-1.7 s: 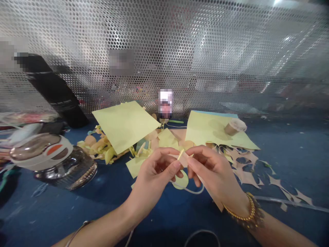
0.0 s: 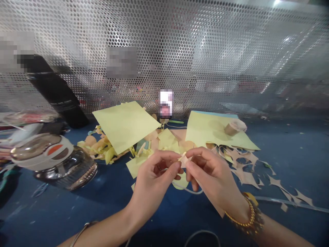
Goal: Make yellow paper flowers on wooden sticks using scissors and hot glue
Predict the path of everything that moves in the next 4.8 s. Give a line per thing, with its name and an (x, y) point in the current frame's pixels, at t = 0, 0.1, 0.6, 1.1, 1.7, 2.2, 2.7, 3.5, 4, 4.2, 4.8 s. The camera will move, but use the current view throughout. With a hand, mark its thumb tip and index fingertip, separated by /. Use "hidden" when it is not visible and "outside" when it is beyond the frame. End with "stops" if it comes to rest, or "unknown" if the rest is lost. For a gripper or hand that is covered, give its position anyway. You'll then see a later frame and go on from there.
yellow stick with peach paper strip: (182, 161) (182, 161) (183, 162) (183, 164) (181, 166) (180, 166) (181, 166) (184, 164) (175, 157) (172, 155) (177, 158)
left hand: (181, 163)/(180, 161) (181, 163)/(180, 161) (183, 166)/(184, 163) (183, 164)/(183, 164) (181, 163)/(182, 164) (180, 164)/(182, 164) (183, 165)/(184, 163) (185, 167)/(189, 168) (176, 157)/(174, 157) (173, 155)/(173, 154) (178, 156)/(175, 159)
right hand: (186, 162)/(185, 160) (186, 162)/(185, 161) (186, 161)/(187, 166) (185, 168)/(186, 168) (185, 167)/(184, 168) (185, 167)/(183, 168) (186, 166)/(184, 166) (189, 161)/(190, 162) (192, 158)/(189, 155) (189, 162)/(185, 161) (185, 164)/(185, 166)

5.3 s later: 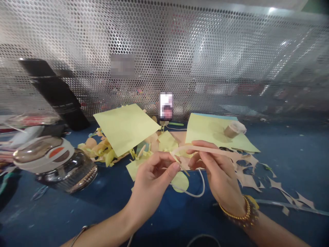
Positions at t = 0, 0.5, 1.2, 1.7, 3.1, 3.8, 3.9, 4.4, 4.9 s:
left hand: (179, 163)/(177, 163) (177, 160)/(176, 160) (180, 162)/(178, 164) (177, 160)/(176, 161) (184, 166)/(181, 166) (179, 162)/(179, 161) (178, 162)/(179, 160) (179, 164)/(175, 156) (179, 162)/(178, 167)
right hand: (202, 151)/(192, 145) (192, 166)/(187, 161) (182, 170)/(180, 162) (202, 149)/(184, 160) (179, 174)/(184, 167) (179, 170)/(180, 167) (180, 170)/(179, 166) (181, 166)/(181, 168) (181, 165)/(181, 167)

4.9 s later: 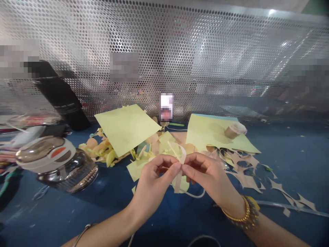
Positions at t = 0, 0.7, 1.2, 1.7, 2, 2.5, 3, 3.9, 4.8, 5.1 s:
yellow hot glue gun: (251, 202) (251, 202) (251, 202) (251, 202) (251, 202) (251, 202) (251, 202) (251, 202) (251, 202) (254, 215)
left hand: (179, 163)/(179, 167) (178, 163)/(175, 163) (178, 164)/(178, 163) (181, 165)/(179, 164) (180, 164)/(179, 164) (177, 160)/(174, 157) (180, 163)/(176, 160) (183, 169)/(185, 162) (181, 167)/(181, 163) (179, 166)/(178, 163)
right hand: (181, 166)/(182, 168) (181, 167)/(180, 170) (181, 168)/(180, 171) (180, 169)/(184, 168) (179, 171)/(183, 174) (181, 170)/(182, 170) (180, 171)/(180, 170) (184, 164)/(183, 167) (230, 177)/(227, 177) (256, 229)/(273, 238)

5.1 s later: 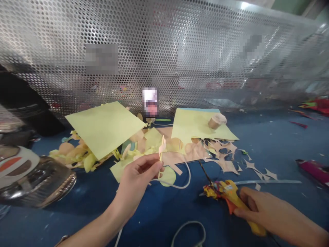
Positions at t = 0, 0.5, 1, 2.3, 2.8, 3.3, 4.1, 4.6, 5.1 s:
yellow stick with peach paper strip: (161, 154) (160, 158) (162, 161) (165, 165) (165, 165) (165, 164) (171, 170) stops
yellow hot glue gun: (232, 196) (229, 174) (209, 169) (207, 171) (212, 170) (229, 185) (226, 187) stops
left hand: (162, 162)/(161, 159) (160, 165)/(161, 165) (162, 168)/(163, 166) (164, 172)/(167, 169) (164, 172)/(167, 168) (165, 172)/(167, 168) (171, 178)/(174, 173) stops
right hand: (234, 207)/(248, 212) (229, 184)/(222, 185) (199, 181)/(194, 188) (197, 182)/(216, 209) (201, 178)/(217, 204) (226, 182)/(241, 194) (174, 177)/(173, 178) (174, 180)/(173, 179) (174, 182)/(171, 178)

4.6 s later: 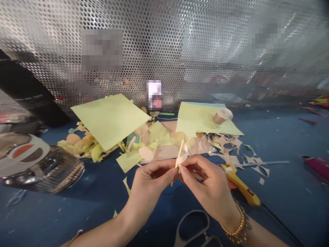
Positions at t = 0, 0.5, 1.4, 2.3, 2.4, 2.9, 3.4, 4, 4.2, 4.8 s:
left hand: (180, 169)/(181, 165) (180, 169)/(181, 165) (180, 170)/(178, 166) (179, 169)/(178, 164) (179, 169)/(178, 164) (180, 170)/(181, 165) (182, 173)/(183, 170) (183, 173)/(183, 172) (179, 170)/(176, 163) (173, 164)/(174, 158)
right hand: (181, 171)/(181, 170) (181, 172)/(179, 169) (182, 172)/(178, 169) (184, 178)/(177, 170) (184, 180)/(177, 170) (186, 164)/(181, 165) (183, 166)/(182, 170) (182, 167)/(181, 171) (183, 165)/(179, 167) (175, 180)/(178, 176)

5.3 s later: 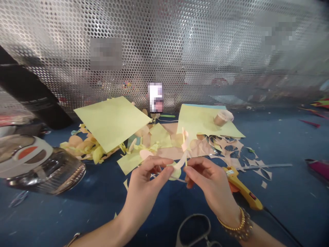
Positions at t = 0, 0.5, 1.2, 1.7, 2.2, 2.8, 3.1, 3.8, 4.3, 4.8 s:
yellow stick with peach paper strip: (185, 154) (182, 155) (177, 158) (174, 156) (172, 156) (171, 156) (171, 156) (168, 152) stops
yellow hot glue gun: (236, 181) (236, 181) (236, 181) (236, 181) (236, 181) (236, 181) (236, 181) (236, 179) (222, 167) (221, 170)
left hand: (172, 168)/(172, 165) (172, 166)/(169, 165) (180, 175)/(175, 162) (177, 173)/(172, 161) (175, 170)/(170, 163) (176, 170)/(172, 164) (176, 170)/(175, 166) (173, 167)/(173, 163) stops
right hand: (186, 167)/(186, 166) (184, 171)/(184, 169) (179, 173)/(183, 167) (178, 174)/(181, 175) (177, 175)/(177, 175) (176, 173)/(178, 174) (179, 173)/(179, 171) (241, 185)/(240, 185) (214, 176)/(210, 182) (209, 176)/(209, 188)

